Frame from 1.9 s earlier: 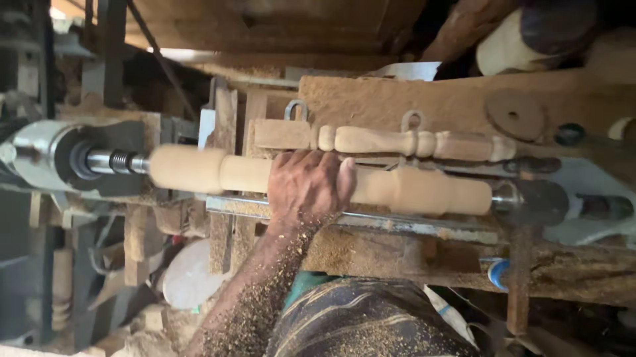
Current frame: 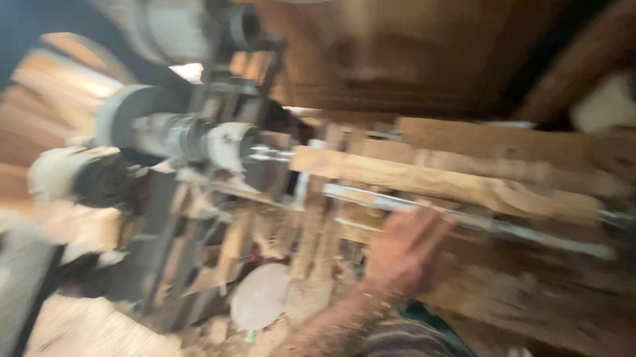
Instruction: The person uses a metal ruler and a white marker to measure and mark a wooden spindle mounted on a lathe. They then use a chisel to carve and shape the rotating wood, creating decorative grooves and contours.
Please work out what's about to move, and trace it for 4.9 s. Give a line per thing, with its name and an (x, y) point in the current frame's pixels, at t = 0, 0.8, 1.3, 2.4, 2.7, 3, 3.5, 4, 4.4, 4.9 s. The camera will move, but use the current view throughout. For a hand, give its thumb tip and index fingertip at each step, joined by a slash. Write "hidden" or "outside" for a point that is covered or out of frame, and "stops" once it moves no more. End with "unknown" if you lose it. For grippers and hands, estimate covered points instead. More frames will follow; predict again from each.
partly turned wooden spindle blank: (442, 185) (411, 186) (413, 185) (424, 182) stops
blue tape measure with metal blade: hidden (630, 339) (620, 338) (489, 284) (482, 198) (484, 195) (487, 196) stops
white and blue marker pen: hidden outside (603, 352) (556, 299) (605, 242) (596, 236) (605, 243) (604, 276) (596, 268) (603, 265)
left hand: (444, 256)/(446, 219) (466, 199)/(440, 174) (471, 175)/(426, 182) (530, 311)/(509, 253) (415, 194)/(411, 177) (407, 184)/(404, 178) (410, 181)/(403, 178) stops

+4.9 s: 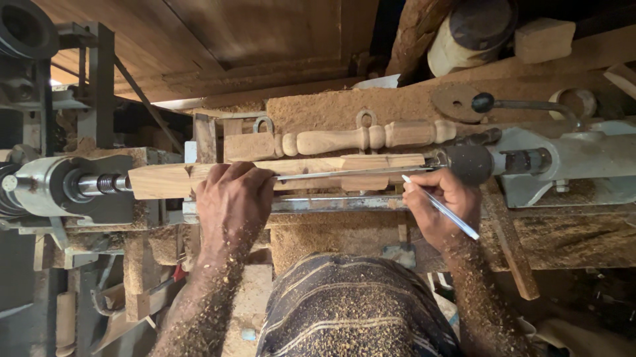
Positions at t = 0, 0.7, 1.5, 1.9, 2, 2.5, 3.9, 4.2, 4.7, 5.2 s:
blue tape measure with metal blade: (343, 174) (343, 172) (346, 173) (346, 173) (346, 173) (346, 172) (295, 172) stops
white and blue marker pen: (440, 206) (439, 208) (439, 205) (440, 205) (439, 205) (441, 204) (401, 185) stops
left hand: (271, 177)/(267, 175) (269, 176)/(265, 176) (273, 177)/(267, 174) (273, 178)/(269, 174) (273, 176)/(268, 174) (275, 176)/(270, 173) (203, 180)/(196, 179) stops
right hand: (412, 183)/(414, 181) (406, 185)/(412, 180) (407, 184)/(413, 180) (406, 185)/(413, 179) (407, 184)/(413, 180) (408, 184)/(415, 180) (378, 171)/(387, 162) (380, 170)/(386, 165) (375, 171)/(382, 162) (380, 168)/(386, 159)

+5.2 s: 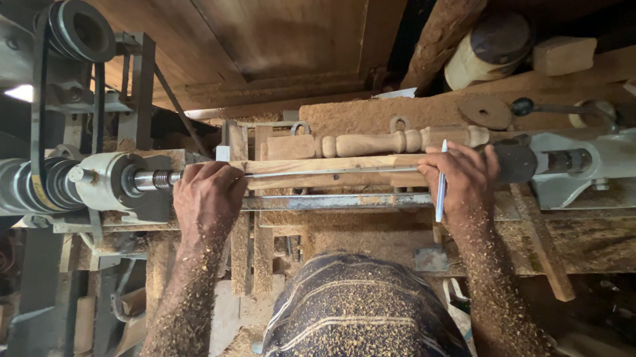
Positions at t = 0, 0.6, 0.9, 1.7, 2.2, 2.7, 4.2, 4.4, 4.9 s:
blue tape measure with metal blade: (338, 171) (341, 171) (349, 171) stops
white and blue marker pen: (441, 181) (446, 182) (471, 209) (420, 204) (420, 203) (426, 202) (392, 202) stops
right hand: (421, 168)/(426, 160) (423, 169)/(430, 157) (453, 179)/(436, 169) (388, 183)/(397, 180) (387, 183)/(396, 182) (392, 183)/(399, 182) (365, 186)/(372, 180) (362, 182)/(369, 177) (360, 182)/(368, 178)

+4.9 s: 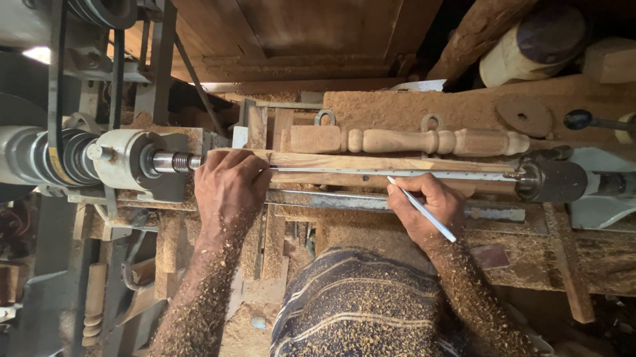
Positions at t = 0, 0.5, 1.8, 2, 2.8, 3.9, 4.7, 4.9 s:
blue tape measure with metal blade: (383, 173) (382, 172) (383, 173) (381, 172) (358, 169) (379, 171) (382, 170) (386, 172)
white and blue marker pen: (421, 208) (424, 209) (438, 204) (510, 190) (463, 218) (474, 196) (501, 208) (507, 216)
left hand: (269, 168)/(263, 168) (270, 170)/(263, 166) (267, 169)/(262, 168) (269, 168)/(261, 166) (264, 172)/(254, 165) (285, 165)/(278, 162) (284, 168)/(277, 166) (284, 169)/(275, 167)
right hand: (391, 186)/(400, 183) (393, 188)/(400, 185) (403, 182)/(405, 183) (471, 163)/(474, 150) (443, 196)/(453, 190) (452, 178)/(463, 169) (470, 176)/(486, 168) (487, 181)/(493, 173)

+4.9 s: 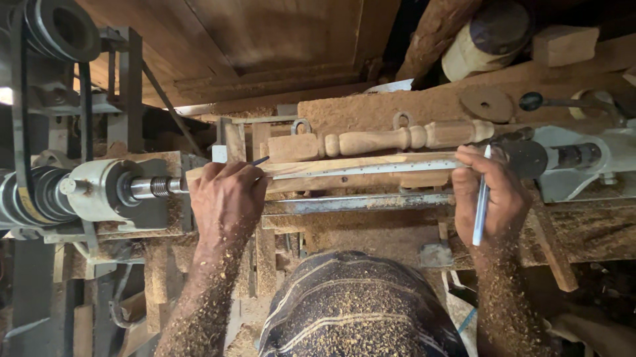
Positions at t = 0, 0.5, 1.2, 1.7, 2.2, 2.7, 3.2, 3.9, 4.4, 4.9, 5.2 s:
blue tape measure with metal blade: (366, 170) (370, 169) (372, 170) (372, 171) (373, 171) (374, 170) (375, 170) (369, 167) (332, 158) (291, 173) (295, 171)
white and blue marker pen: (482, 196) (417, 211) (410, 205) (412, 205) (415, 207) (391, 207) (402, 205) (478, 184) (472, 177) (385, 182) (388, 180)
left hand: (267, 179)/(258, 178) (268, 178)/(259, 177) (269, 179)/(261, 179) (267, 180)/(261, 179) (269, 178)/(261, 177) (269, 178)/(262, 177) (269, 178)/(261, 178) (269, 174)/(262, 170) (221, 173)/(206, 168) (206, 181)/(197, 175) (209, 180)/(202, 176)
right hand: (459, 166)/(464, 158) (390, 191)/(395, 187) (380, 185)/(389, 182) (380, 185)/(389, 183) (381, 188)/(388, 186) (364, 187)/(372, 184) (375, 184)/(379, 186) (460, 169)/(468, 151) (450, 149)/(459, 151) (368, 165)/(376, 161) (371, 162)/(379, 160)

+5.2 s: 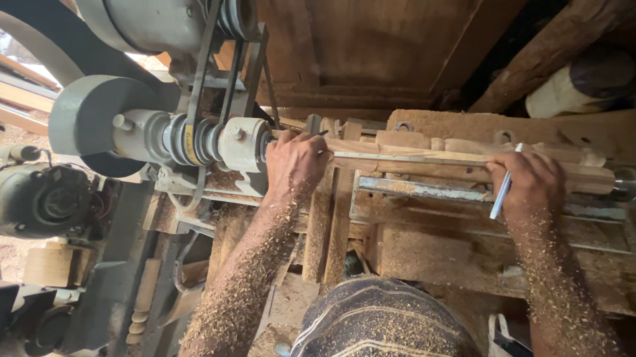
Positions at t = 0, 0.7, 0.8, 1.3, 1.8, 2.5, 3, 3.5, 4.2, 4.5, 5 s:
blue tape measure with metal blade: (412, 159) (424, 160) (425, 160) (424, 161) (425, 161) (425, 161) (425, 164) (425, 164) (424, 163) (426, 163) hidden
white and blue marker pen: (506, 182) (434, 208) (420, 197) (414, 192) (414, 192) (437, 200) (432, 197) (434, 197) (434, 196) (437, 195) (454, 280)
left hand: (331, 153)/(323, 150) (331, 153)/(323, 150) (332, 153)/(322, 151) (334, 158)/(324, 152) (330, 158)/(324, 152) (330, 157)/(323, 151) (332, 158)/(322, 152) (331, 160)/(320, 155) (331, 158)/(321, 152) (330, 159)/(321, 154) (344, 226)/(339, 221)
right hand: (489, 163)/(498, 162) (417, 182)/(415, 181) (399, 177)/(402, 175) (391, 171)/(398, 170) (391, 169)/(399, 170) (411, 174)/(420, 176) (408, 174)/(415, 174) (410, 173)/(417, 173) (409, 173)/(417, 173) (411, 173)/(417, 176) (426, 258)/(423, 247)

